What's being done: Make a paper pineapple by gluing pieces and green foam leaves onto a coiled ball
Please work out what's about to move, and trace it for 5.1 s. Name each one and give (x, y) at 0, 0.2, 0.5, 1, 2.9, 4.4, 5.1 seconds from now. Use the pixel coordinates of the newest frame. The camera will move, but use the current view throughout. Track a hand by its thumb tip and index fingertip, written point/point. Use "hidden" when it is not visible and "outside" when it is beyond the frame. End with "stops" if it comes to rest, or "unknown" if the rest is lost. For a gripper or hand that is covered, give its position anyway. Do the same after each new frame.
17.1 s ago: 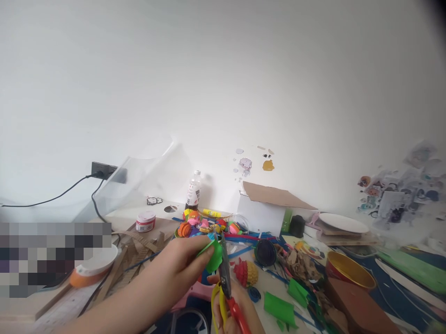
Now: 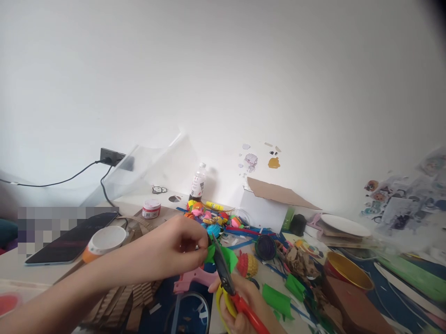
red and yellow scissors: hidden (229, 286) (230, 283) (230, 286) (267, 259) (246, 263) (253, 260)
green foam piece: (222, 257) (222, 256) (223, 254) (216, 267) (230, 265) (237, 277) (233, 268)
small green foam leaf: hidden hidden hidden (209, 249) hidden outside outside
left hand: (200, 251)/(193, 267) (201, 252)/(192, 265) (203, 247)/(195, 261) (201, 245)/(193, 260) (219, 264)/(211, 278) (241, 277)/(236, 268) (228, 263)/(234, 258)

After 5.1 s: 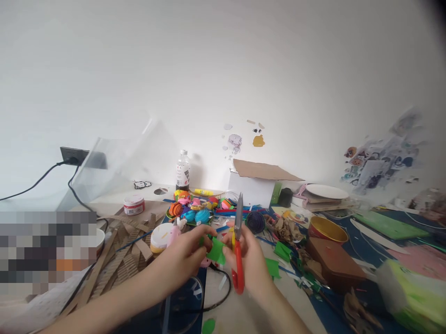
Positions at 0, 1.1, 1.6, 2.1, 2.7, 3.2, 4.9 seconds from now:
red and yellow scissors: (237, 238) hidden (221, 257) stops
green foam piece: (215, 250) (198, 224) (198, 234) (198, 236) (198, 237) (198, 237) (198, 233)
left hand: (211, 246)/(219, 240) (201, 221)/(194, 237) (207, 241)/(202, 248) (200, 225)/(192, 250) (201, 227)/(193, 254) (201, 227)/(191, 253) (214, 244)/(207, 258)

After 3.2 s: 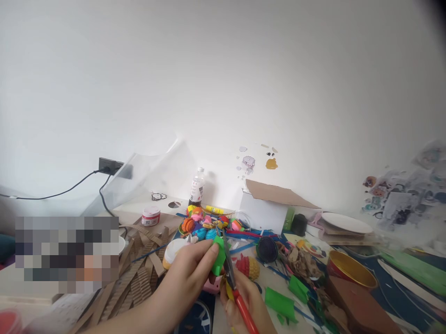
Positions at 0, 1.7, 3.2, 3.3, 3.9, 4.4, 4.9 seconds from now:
green foam piece: (218, 255) (217, 251) (216, 248) (215, 246) (221, 244) (217, 245) (214, 242)
left hand: (222, 246)/(211, 272) (233, 266)/(224, 280) (227, 250)/(215, 279) (222, 245)/(212, 278) (223, 246)/(211, 275) (216, 235)/(206, 265) (212, 229)/(199, 254)

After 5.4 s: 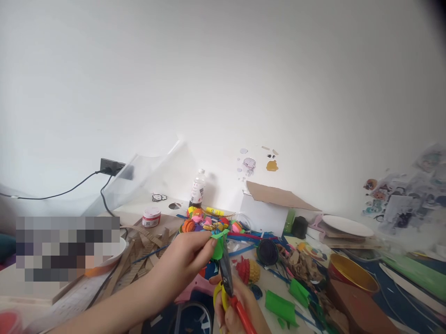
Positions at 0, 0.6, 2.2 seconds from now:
green foam piece: (219, 244) (223, 247) (225, 250)
left hand: (215, 240)/(200, 260) (226, 251)/(213, 270) (222, 248)/(207, 269)
right hand: (228, 308)/(209, 286) (236, 303)/(212, 282) (234, 307)/(210, 285)

